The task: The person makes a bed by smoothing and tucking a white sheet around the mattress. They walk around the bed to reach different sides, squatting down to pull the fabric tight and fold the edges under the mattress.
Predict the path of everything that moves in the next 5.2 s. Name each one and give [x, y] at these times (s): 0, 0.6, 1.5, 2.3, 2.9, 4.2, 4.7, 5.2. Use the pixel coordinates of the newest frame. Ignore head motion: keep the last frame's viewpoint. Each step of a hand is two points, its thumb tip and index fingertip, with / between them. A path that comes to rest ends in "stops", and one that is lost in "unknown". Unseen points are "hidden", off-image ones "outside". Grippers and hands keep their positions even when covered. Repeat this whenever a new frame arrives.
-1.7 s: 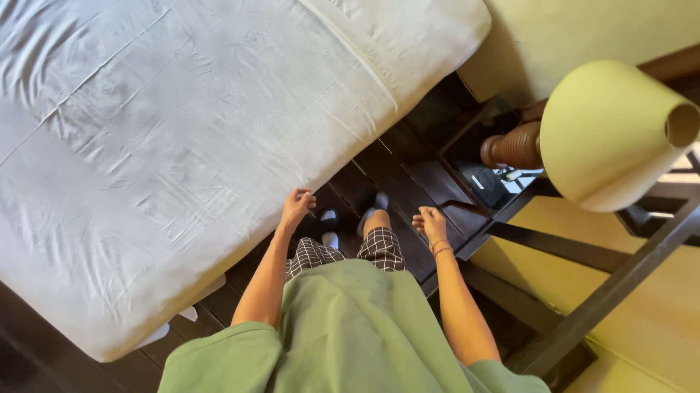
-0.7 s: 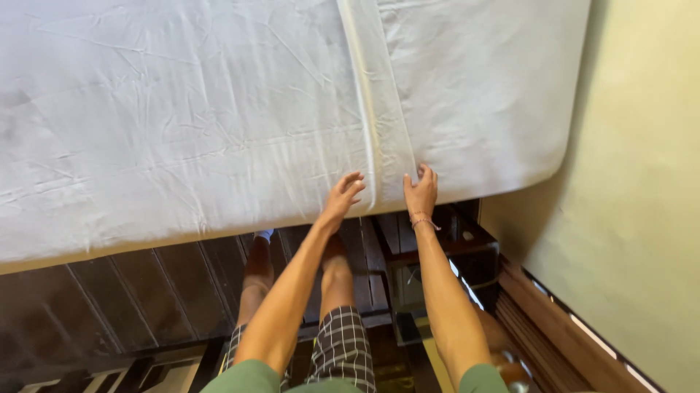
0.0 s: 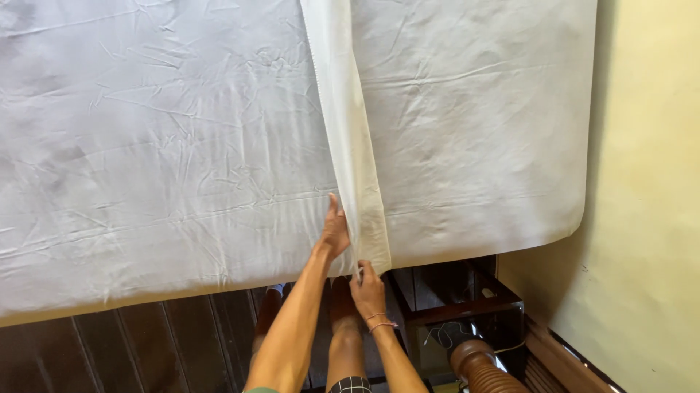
white flat bed sheet: [191, 142] [209, 159] [216, 161] [223, 181] [223, 186] [214, 188] [198, 184] [193, 195]
left hand: [335, 194]/[362, 193] [352, 229]/[354, 236] [353, 265]/[353, 265] [353, 280]/[349, 279] [330, 292]/[332, 288] [366, 269]/[347, 243] [312, 228]/[336, 231] [285, 220]/[328, 233]
right hand: [355, 277]/[357, 264] [390, 260]/[393, 254] [388, 256]/[390, 258] [387, 271]/[388, 272] [401, 274]/[403, 272] [391, 251]/[393, 252] [345, 278]/[348, 279] [272, 319]/[274, 316]

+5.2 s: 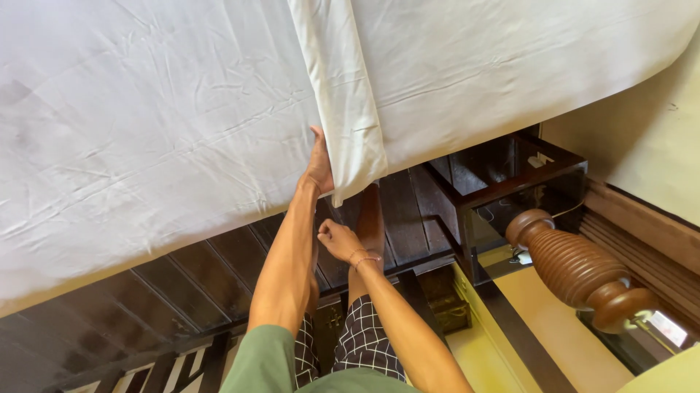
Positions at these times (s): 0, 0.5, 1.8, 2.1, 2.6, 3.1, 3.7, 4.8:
white flat bed sheet: [186, 115] [185, 123] [187, 120] [187, 124] [187, 125] [188, 124] [195, 127] [195, 123]
left hand: [309, 121]/[362, 127] [345, 143]/[364, 147] [354, 181]/[355, 178] [343, 179]/[352, 188] [341, 178]/[350, 189] [337, 180]/[344, 189] [347, 153]/[359, 161] [345, 161]/[360, 170]
right hand: [320, 233]/[321, 230] [400, 172]/[398, 171] [381, 161]/[382, 158] [376, 172]/[379, 167] [378, 178]/[377, 174] [373, 171]/[371, 168] [384, 170]/[387, 161] [388, 167]/[387, 167]

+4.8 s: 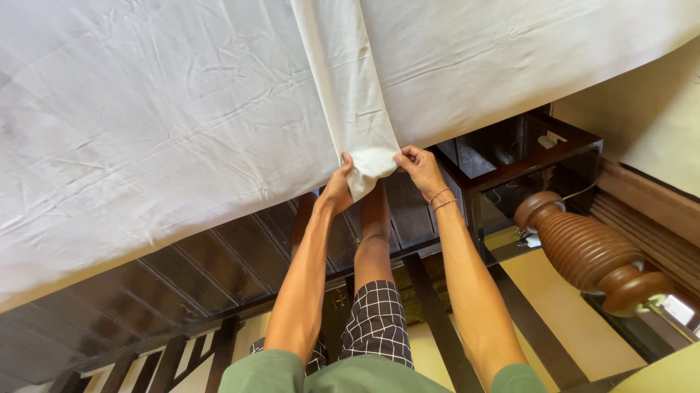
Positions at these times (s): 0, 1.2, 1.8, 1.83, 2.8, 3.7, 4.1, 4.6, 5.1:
white flat bed sheet: [191, 115] outside stops
left hand: [349, 151]/[365, 159] [307, 226]/[304, 217] [262, 306]/[263, 292] [267, 308]/[268, 295] outside outside outside outside outside
right hand: [394, 155]/[393, 154] [424, 224]/[425, 219] [444, 269]/[431, 264] [445, 274]/[432, 268] [202, 381]/[207, 375] outside outside outside outside

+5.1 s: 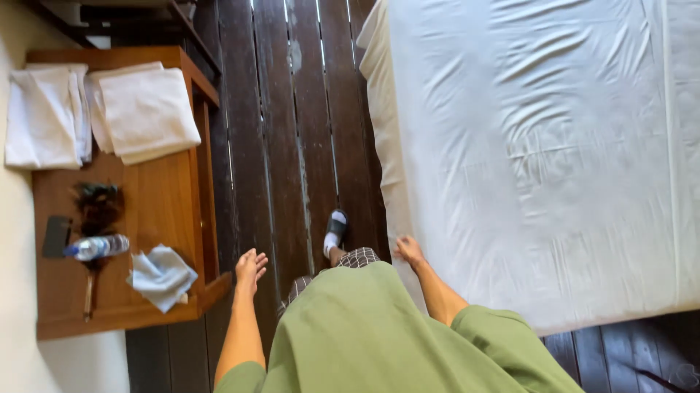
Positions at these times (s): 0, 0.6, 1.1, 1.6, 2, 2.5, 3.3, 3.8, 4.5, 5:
white flat bed sheet: [536, 153] [536, 153] [536, 153] [536, 153] [536, 153] [536, 153] [536, 153] [536, 153] [536, 153] [633, 32]
left hand: [253, 250]/[253, 250] [220, 147]/[224, 151] outside outside outside outside outside outside outside outside
right hand: [394, 240]/[397, 240] [350, 106]/[350, 111] [338, 104]/[338, 112] outside outside outside outside outside [649, 33]/[637, 41] [647, 48]/[640, 51]

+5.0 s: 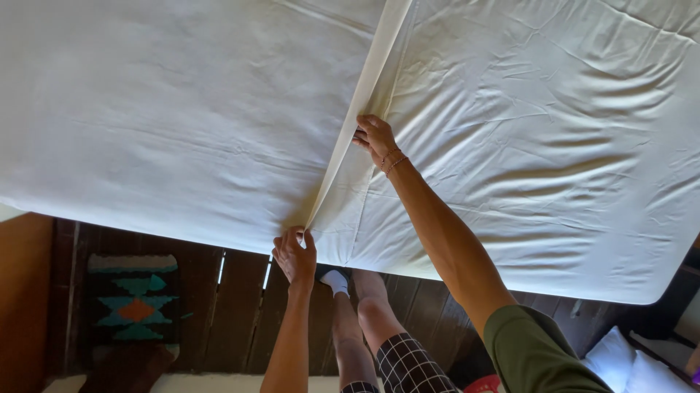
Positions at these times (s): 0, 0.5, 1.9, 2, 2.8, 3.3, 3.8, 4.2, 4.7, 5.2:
white flat bed sheet: [514, 142] [538, 162] [529, 189] [532, 191] [520, 200] [519, 212] [520, 217] [512, 215] [510, 216] [507, 214]
left hand: [307, 234]/[305, 233] [373, 259]/[370, 260] [368, 210]/[363, 209] [369, 210]/[363, 210] [360, 233]/[355, 231] [369, 242]/[362, 239] [368, 252]/[359, 251] [360, 263]/[352, 262] [353, 265]/[351, 265] [352, 270]/[346, 271]
right hand: [358, 117]/[358, 118] [419, 130]/[417, 132] [408, 193]/[412, 189] [404, 197]/[409, 192] [376, 270]/[371, 271] [388, 270]/[385, 279] [383, 278]/[380, 275] [376, 280]/[377, 278] [375, 279]/[378, 280] [377, 280]/[378, 286]

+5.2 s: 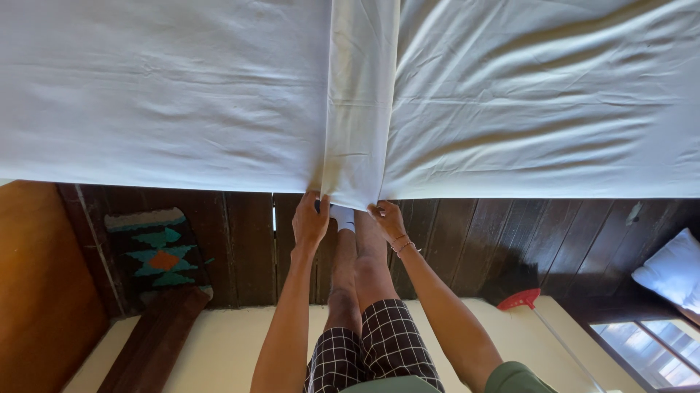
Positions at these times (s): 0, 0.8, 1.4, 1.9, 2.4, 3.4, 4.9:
white flat bed sheet: [514, 98] [518, 85] [587, 27] outside stops
left hand: [326, 195]/[322, 197] [329, 170]/[322, 176] [317, 187]/[310, 190] [292, 264]/[294, 263] [321, 301]/[319, 317] [639, 306]/[617, 295] outside
right hand: [366, 204]/[371, 211] [378, 173]/[381, 176] [377, 191]/[386, 194] [474, 248]/[466, 242] [540, 358]/[515, 339] outside/[682, 377] outside

